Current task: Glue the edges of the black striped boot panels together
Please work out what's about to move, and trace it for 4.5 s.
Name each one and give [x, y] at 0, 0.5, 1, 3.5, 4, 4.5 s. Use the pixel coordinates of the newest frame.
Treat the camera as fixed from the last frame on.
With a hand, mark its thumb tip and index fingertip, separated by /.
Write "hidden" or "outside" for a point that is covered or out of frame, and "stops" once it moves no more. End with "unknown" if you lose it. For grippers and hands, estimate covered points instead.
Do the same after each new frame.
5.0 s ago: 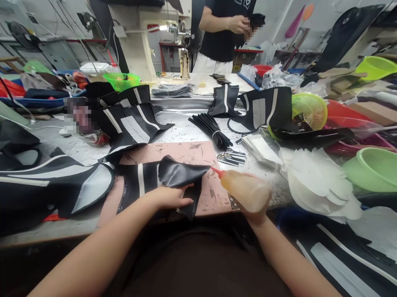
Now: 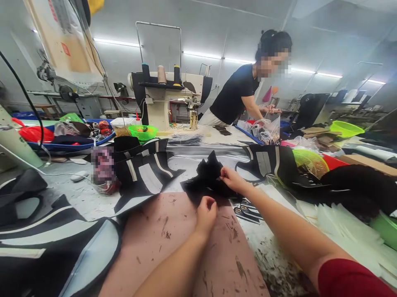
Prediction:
glue bottle with red nozzle: hidden hidden [302, 260] [248, 171] stops
black striped boot panel: hidden hidden [234, 242] [227, 251] [227, 251] hidden
stack of white curved sheets: [347, 233] [347, 233] [347, 233] [359, 214] [371, 214] [353, 204]
left hand: [213, 204]/[216, 202] [233, 222]/[236, 210] unknown
right hand: [223, 178]/[222, 177] [223, 181]/[220, 171] [259, 255]/[256, 241] outside/[396, 212] outside outside/[392, 212]

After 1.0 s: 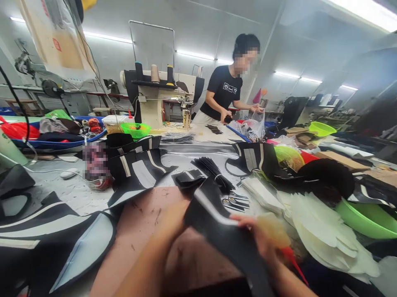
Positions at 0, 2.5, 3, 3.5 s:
glue bottle with red nozzle: [273, 234] [235, 166] stops
black striped boot panel: [220, 227] [215, 236] [215, 236] hidden
stack of white curved sheets: [324, 231] [325, 200] [333, 199] [321, 191]
right hand: [239, 233]/[237, 222] [360, 210]/[348, 195] [374, 203]/[360, 190] [356, 208]/[344, 195]

